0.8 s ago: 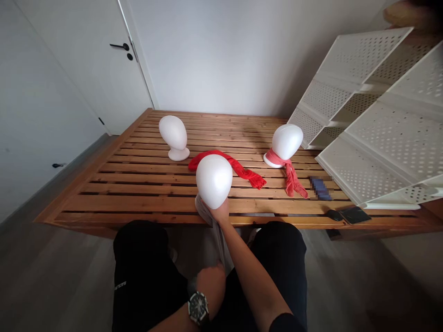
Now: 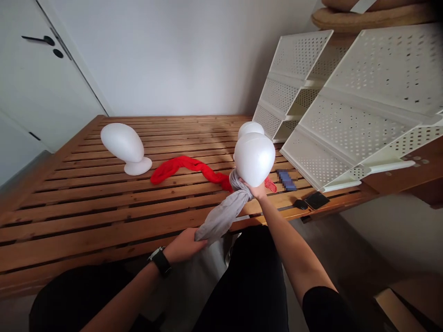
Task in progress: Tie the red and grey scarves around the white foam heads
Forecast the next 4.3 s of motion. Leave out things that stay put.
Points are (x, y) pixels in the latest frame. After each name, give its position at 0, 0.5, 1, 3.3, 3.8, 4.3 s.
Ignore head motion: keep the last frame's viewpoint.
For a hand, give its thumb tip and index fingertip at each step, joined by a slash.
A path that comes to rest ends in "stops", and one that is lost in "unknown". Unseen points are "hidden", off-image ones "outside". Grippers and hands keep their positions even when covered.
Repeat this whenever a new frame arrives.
white foam head with grey scarf: (254, 160) (267, 161) stops
grey scarf: (226, 212) (239, 180) (243, 175) stops
bare white foam head: (125, 147) (125, 147) (125, 147) (177, 193) stops
left hand: (207, 244)/(208, 246) (223, 171)/(220, 171) (225, 180)/(223, 168) (188, 215)/(189, 203) unknown
right hand: (241, 181)/(251, 169) (256, 177)/(262, 169) (265, 187)/(279, 176) (195, 226)/(198, 213) stops

